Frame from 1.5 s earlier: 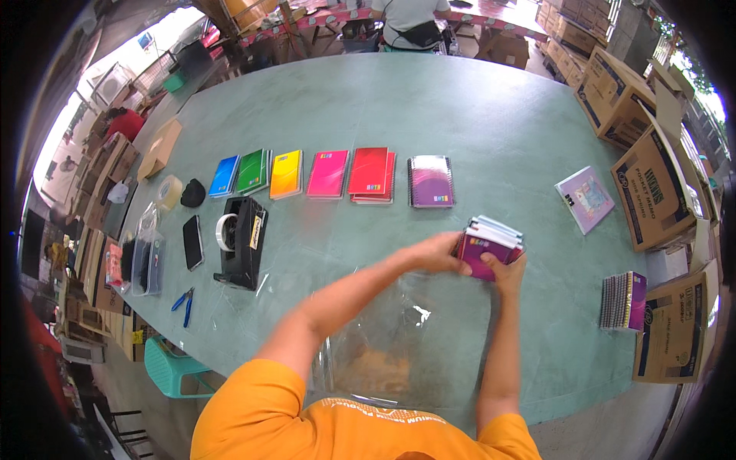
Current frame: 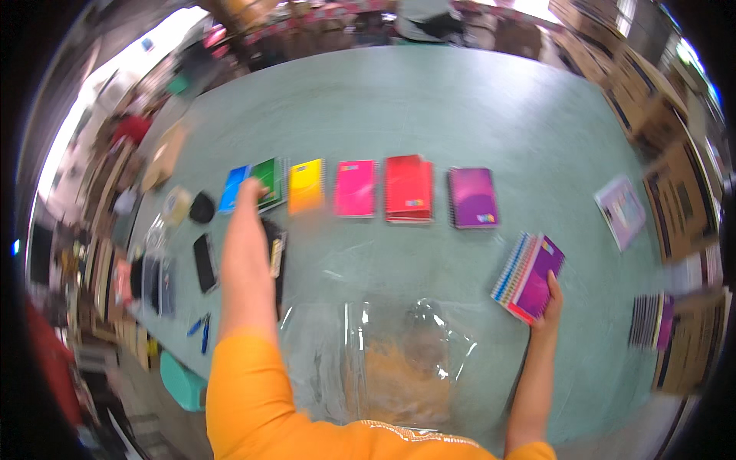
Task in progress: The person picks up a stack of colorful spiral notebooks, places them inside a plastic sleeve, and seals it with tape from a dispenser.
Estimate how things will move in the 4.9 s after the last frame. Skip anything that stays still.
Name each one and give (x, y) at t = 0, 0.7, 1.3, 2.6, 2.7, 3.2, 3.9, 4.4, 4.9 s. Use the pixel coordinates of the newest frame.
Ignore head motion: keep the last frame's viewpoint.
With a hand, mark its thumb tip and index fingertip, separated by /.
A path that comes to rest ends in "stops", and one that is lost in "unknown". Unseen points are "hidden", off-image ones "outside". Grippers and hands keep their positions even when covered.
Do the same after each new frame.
stack of colorful spiral notebooks: (528, 277) (509, 266) (503, 269) (345, 353) (345, 362) (360, 346) (385, 264) (395, 287) (357, 337)
green spiral notebook: (267, 182) (539, 286) (537, 290) hidden hidden hidden hidden hidden hidden
blue spiral notebook: (233, 189) (233, 189) (233, 189) (233, 189) (233, 189) (233, 189) (233, 189) (237, 190) (355, 348)
left hand: (272, 194)/(263, 192) (499, 262)/(484, 255) (427, 204)/(461, 198) (347, 378)/(326, 338) (349, 383)/(326, 340) (352, 350)/(358, 330) (370, 238)/(363, 249) (233, 195)/(221, 194) (315, 328)/(329, 326)
right hand: (552, 272)/(539, 263) (531, 271)/(516, 260) (523, 272)/(510, 261) (336, 385)/(364, 328) (332, 384)/(361, 337) (363, 342)/(375, 324) (386, 269)/(389, 261) (405, 283)/(398, 281) (380, 329)/(359, 312)

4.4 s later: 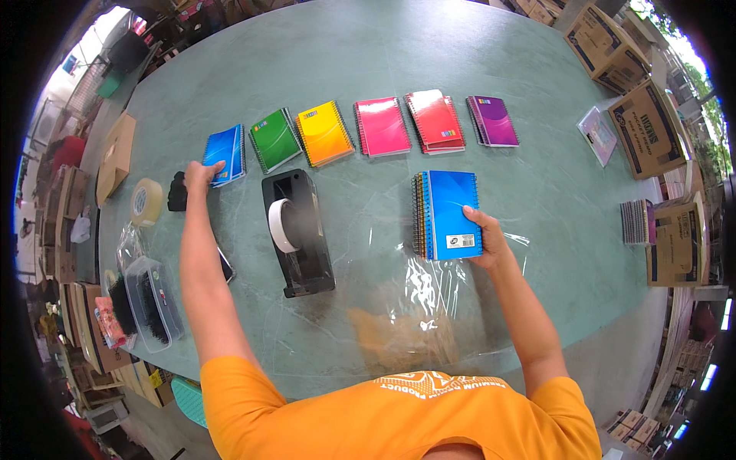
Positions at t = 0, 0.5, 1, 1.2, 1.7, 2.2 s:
stack of colorful spiral notebooks: (449, 215) (434, 270) (428, 305) (435, 304) (440, 313) (448, 330)
blue spiral notebook: (223, 154) (449, 282) hidden hidden hidden (451, 334)
left hand: (219, 161)/(203, 164) (402, 270)/(431, 260) (423, 324)/(407, 290) (428, 321)/(411, 291) (432, 326)/(417, 301) (451, 350)/(427, 310)
right hand: (465, 208)/(446, 210) (466, 252)/(424, 246) (423, 339)/(434, 280) (426, 334)/(443, 283) (433, 326)/(449, 293) (447, 333)/(451, 298)

